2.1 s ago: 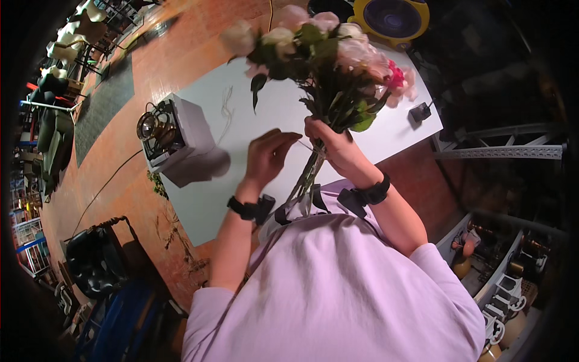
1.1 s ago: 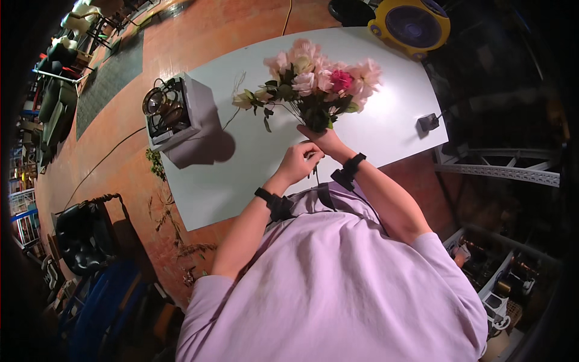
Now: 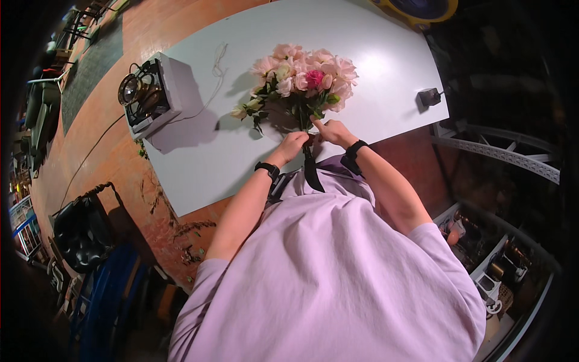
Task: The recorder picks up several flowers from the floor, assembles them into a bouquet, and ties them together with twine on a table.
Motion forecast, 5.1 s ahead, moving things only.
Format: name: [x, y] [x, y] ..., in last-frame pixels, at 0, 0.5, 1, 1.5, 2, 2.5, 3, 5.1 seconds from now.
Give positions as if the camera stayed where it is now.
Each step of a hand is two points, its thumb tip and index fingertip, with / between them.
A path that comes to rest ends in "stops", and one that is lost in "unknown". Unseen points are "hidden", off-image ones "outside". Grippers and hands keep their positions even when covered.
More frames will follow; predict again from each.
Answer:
left hand: [307, 135]/[311, 140] [310, 133]/[311, 132] [309, 133]/[310, 129] [308, 130]/[308, 131] [307, 128]/[303, 126] [307, 132]/[307, 129] [307, 132]/[304, 127] [286, 128]/[280, 137]
right hand: [311, 119]/[322, 138] [318, 137]/[318, 138] [312, 134]/[313, 134] [314, 132]/[314, 130] [310, 133]/[311, 132] [313, 134]/[314, 131] [310, 132]/[312, 130] [315, 122]/[322, 129]

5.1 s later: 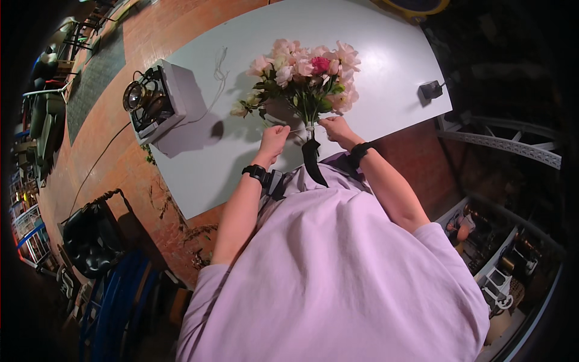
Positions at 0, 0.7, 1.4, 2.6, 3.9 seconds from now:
left hand: [289, 127]/[283, 137] [285, 113]/[287, 124] [313, 118]/[308, 121] [314, 121]/[313, 121] [314, 121]/[311, 118]

